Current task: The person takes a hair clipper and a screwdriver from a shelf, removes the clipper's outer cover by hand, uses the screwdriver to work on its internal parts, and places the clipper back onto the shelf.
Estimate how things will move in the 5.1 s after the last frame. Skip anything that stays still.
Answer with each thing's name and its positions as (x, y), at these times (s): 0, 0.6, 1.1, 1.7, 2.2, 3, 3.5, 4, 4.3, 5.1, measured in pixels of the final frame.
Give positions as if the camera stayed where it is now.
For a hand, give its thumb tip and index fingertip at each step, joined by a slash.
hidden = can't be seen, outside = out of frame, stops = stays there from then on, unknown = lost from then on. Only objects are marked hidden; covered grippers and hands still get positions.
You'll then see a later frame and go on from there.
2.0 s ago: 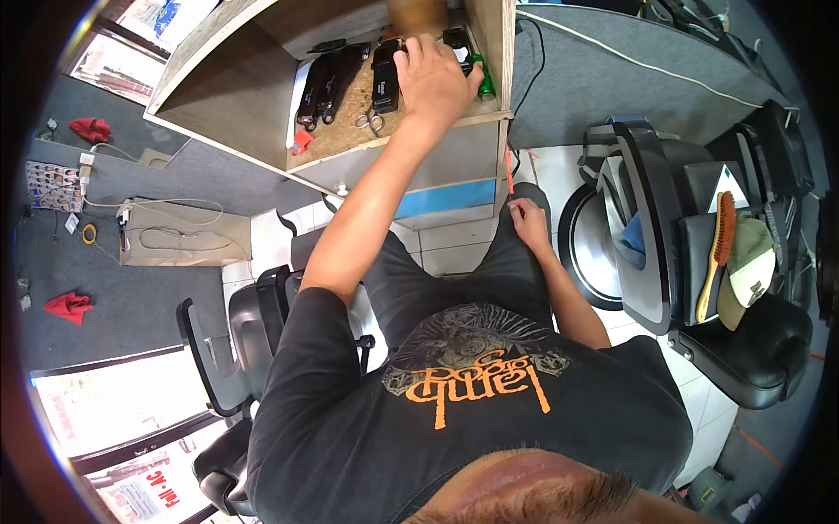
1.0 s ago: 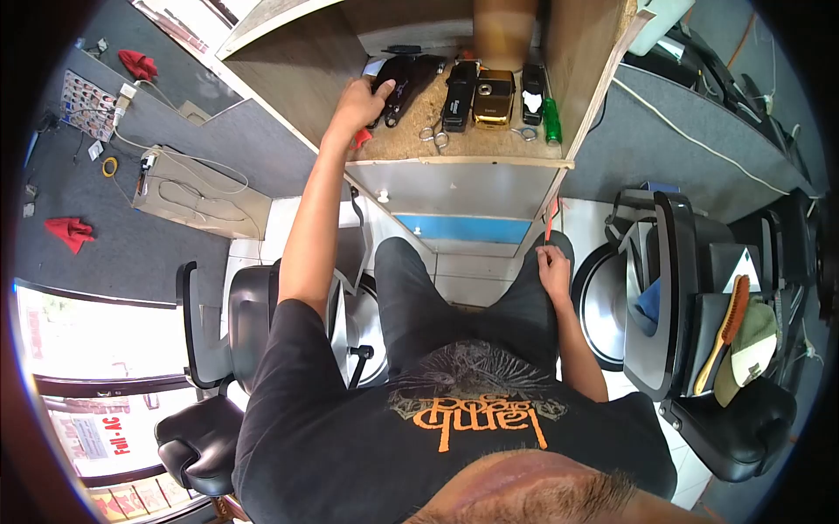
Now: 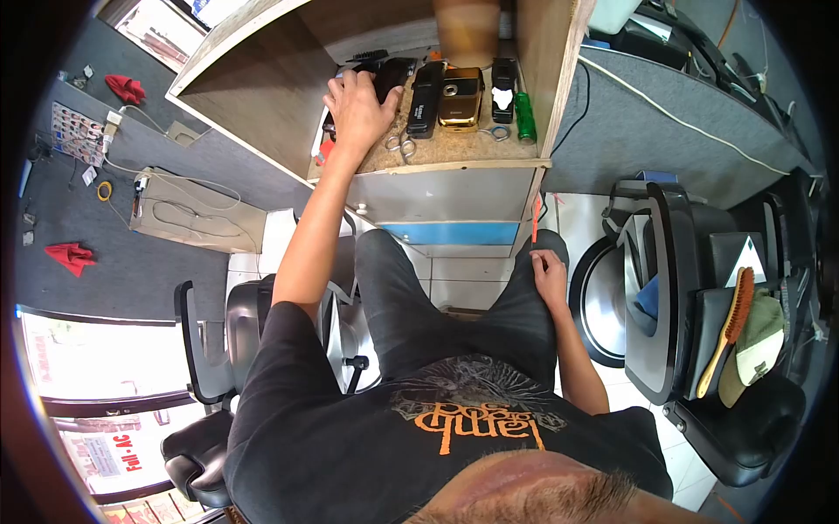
black hair clipper body with blue battery: (342, 96) (342, 96) (342, 96) hidden hidden hidden (353, 90) (344, 83) (336, 104) (423, 218)
dark maroon clipper cover: (339, 98) (339, 98) (339, 98) hidden hidden hidden (354, 88) (346, 80) (340, 97) (434, 213)
left hand: (398, 90)/(372, 78) (368, 89)/(341, 84) (364, 83)/(339, 71) (406, 91)/(378, 86) (420, 78)/(399, 65) (415, 92)/(401, 72) (361, 103)/(340, 84) (356, 95)/(329, 84) (358, 111)/(332, 97) (440, 241)/(428, 195)
right hand: (537, 254)/(534, 254) (533, 251)/(532, 251) (534, 252)/(532, 252) (534, 252)/(532, 251) (535, 252)/(533, 251) (534, 251)/(533, 250) (535, 251)/(533, 250) (535, 251)/(532, 250) (533, 250)/(531, 249) (477, 206)/(434, 193)

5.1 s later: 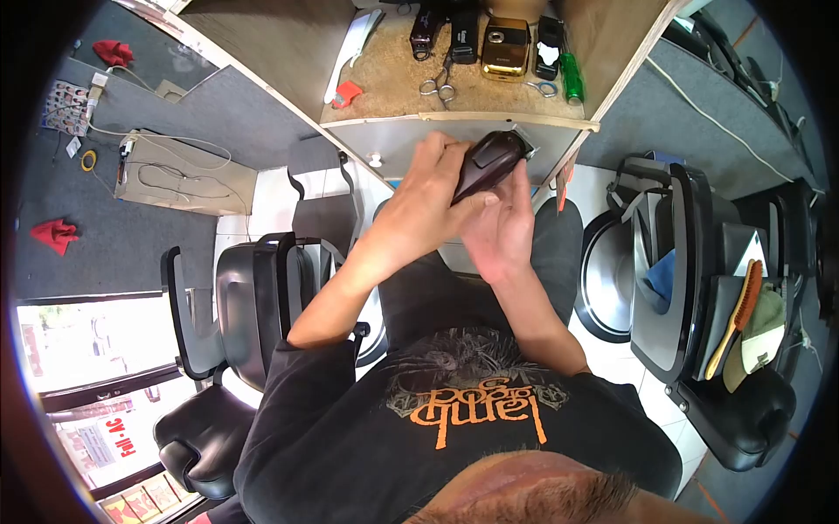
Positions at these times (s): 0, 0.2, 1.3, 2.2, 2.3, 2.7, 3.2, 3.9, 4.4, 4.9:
black hair clipper body with blue battery: (488, 165) (484, 173) (480, 205) (423, 220) (420, 230) (405, 210) (424, 231) (407, 226) (401, 217) (399, 213)
dark maroon clipper cover: (485, 164) (457, 137) (389, 42) (384, 60) (384, 60) (384, 60) (384, 60) hidden hidden hidden
green-handled screwdriver: (570, 75) (570, 75) (570, 75) (570, 75) (570, 75) hidden hidden (653, 236) (484, 255) (477, 254)
left hand: (485, 196)/(475, 144) (475, 165)/(459, 131) (385, 46)/(372, 40) (421, 194)/(445, 184) (405, 198)/(440, 187) (394, 176)/(419, 180) (432, 206)/(448, 214) (377, 189)/(431, 205) (385, 190)/(426, 198) (414, 213)/(413, 207)
right hand: (527, 162)/(479, 143) (535, 159)/(483, 138) (506, 162)/(461, 176) (429, 182)/(421, 198) (414, 202)/(428, 211) (541, 84)/(556, 72) (562, 108)/(559, 70) (670, 263)/(661, 229) (488, 260)/(474, 225) (464, 255)/(456, 233)

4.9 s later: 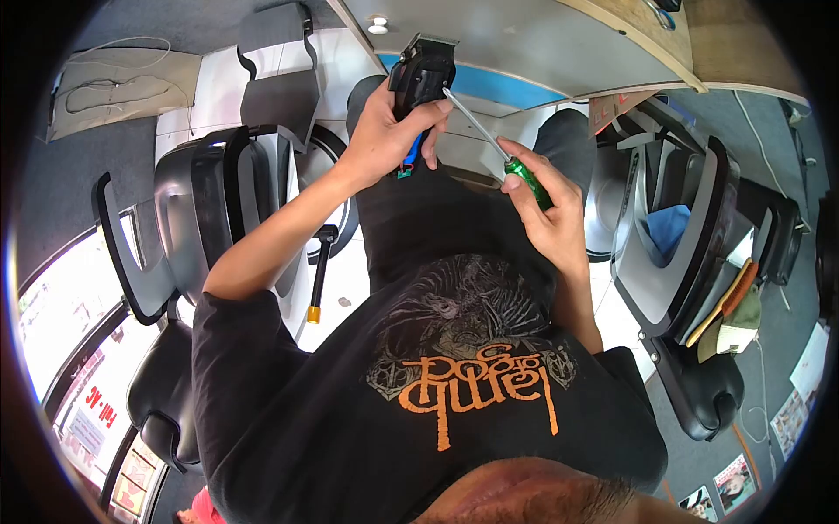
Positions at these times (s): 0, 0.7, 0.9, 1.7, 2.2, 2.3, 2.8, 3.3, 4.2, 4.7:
black hair clipper body with blue battery: (418, 102) (423, 107) (418, 107) (434, 142) (434, 142) (434, 142) (433, 138) (429, 131) (435, 129) (437, 130)
green-handled screwdriver: (523, 177) (537, 174) (539, 169) (541, 128) (543, 136) (558, 127) (554, 129) (558, 131) (516, 164) (510, 166)
left hand: (447, 105)/(441, 96) (452, 117)/(444, 98) (446, 103)/(439, 110) (431, 89)/(468, 130) (431, 89)/(472, 127) (431, 90)/(472, 126) (427, 85)/(472, 121) (411, 79)/(465, 109) (413, 79)/(463, 130) (415, 79)/(464, 130)
right hand: (510, 177)/(503, 145) (527, 178)/(526, 145) (535, 183)/(543, 150) (641, 125)/(614, 128) (646, 135)/(612, 138) (669, 127)/(626, 122) (677, 142)/(632, 128) (690, 147)/(637, 173) (651, 174)/(594, 219) (647, 177)/(587, 221)

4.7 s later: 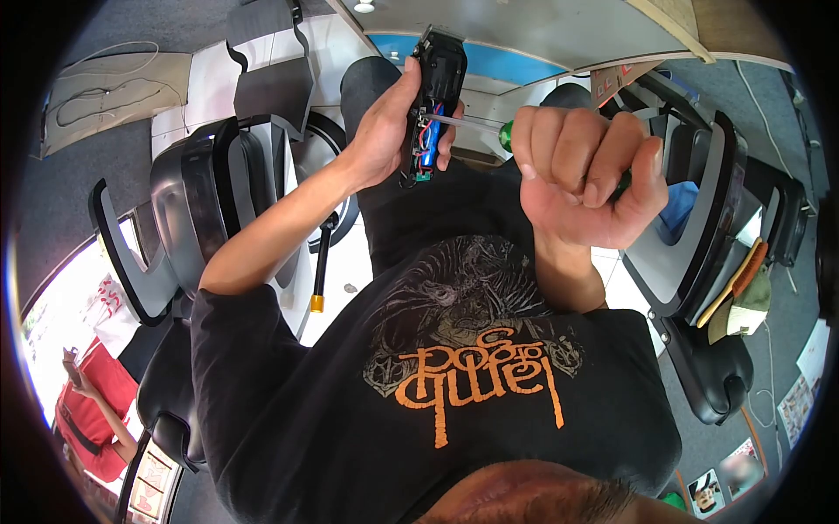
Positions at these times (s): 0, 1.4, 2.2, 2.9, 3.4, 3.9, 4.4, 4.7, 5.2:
black hair clipper body with blue battery: (431, 105) (426, 103) (422, 105) (429, 112) (423, 107) (421, 101) (422, 97) stops
green-handled screwdriver: (511, 136) (543, 132) (536, 161) (540, 163) (528, 161) (557, 147) (576, 128) (547, 140) (558, 143)
left hand: (405, 53)/(460, 104) (413, 60)/(450, 98) (424, 53)/(444, 108) (429, 60)/(451, 118) (418, 59)/(452, 106) (405, 50)/(465, 75) (399, 50)/(463, 73) (398, 50)/(450, 73) (450, 85)/(439, 89)
right hand: (664, 147)/(599, 196) (596, 121)/(572, 119) (526, 164)/(508, 132) (544, 169)/(538, 140) (529, 171)/(526, 146) (550, 150)/(553, 123) (569, 130)/(572, 103) (541, 142)/(531, 117) (554, 144)/(544, 119)

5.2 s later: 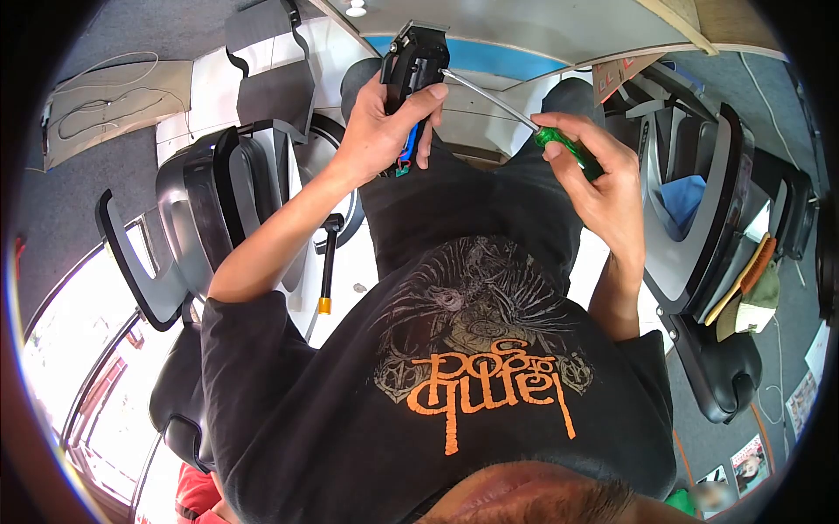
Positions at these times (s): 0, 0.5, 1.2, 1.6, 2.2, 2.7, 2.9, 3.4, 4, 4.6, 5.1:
green-handled screwdriver: (557, 144) (564, 152) (559, 157) (564, 154) (563, 154) (563, 154) (563, 154) (563, 154) (563, 155) (550, 173) (549, 150)
right hand: (553, 145)/(542, 119) (557, 152)/(544, 124) (553, 158)/(541, 131) (556, 154)/(546, 127) (557, 153)/(546, 126) (556, 153)/(545, 126) (555, 153)/(544, 126) (555, 155)/(544, 126) (555, 155)/(544, 126) (545, 156)/(523, 139) (556, 143)/(560, 112)

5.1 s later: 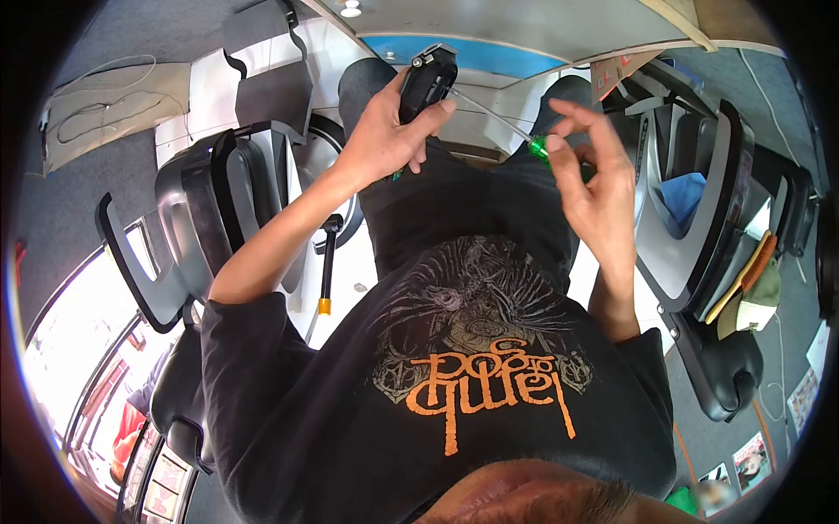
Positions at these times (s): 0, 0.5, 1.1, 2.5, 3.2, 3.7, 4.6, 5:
black hair clipper body with blue battery: (419, 102) (414, 109) (411, 108) (417, 115) (415, 117) (428, 131) stops
green-handled screwdriver: (545, 149) (570, 140) (571, 116) (572, 123) (569, 116) (577, 166) (581, 172) hidden
left hand: (453, 106)/(436, 88) (446, 96)/(438, 102) (444, 94)/(435, 103) (449, 98)/(441, 95) (444, 104)/(441, 103) (454, 111)/(464, 124) (453, 124)/(464, 120) (460, 133)/(464, 129)
right hand: (552, 143)/(557, 111) (567, 152)/(604, 112) (588, 129)/(613, 95) (598, 120)/(615, 85) (599, 132)/(637, 86) (666, 193)/(688, 160) (524, 135)/(529, 114) (476, 127)/(483, 110)

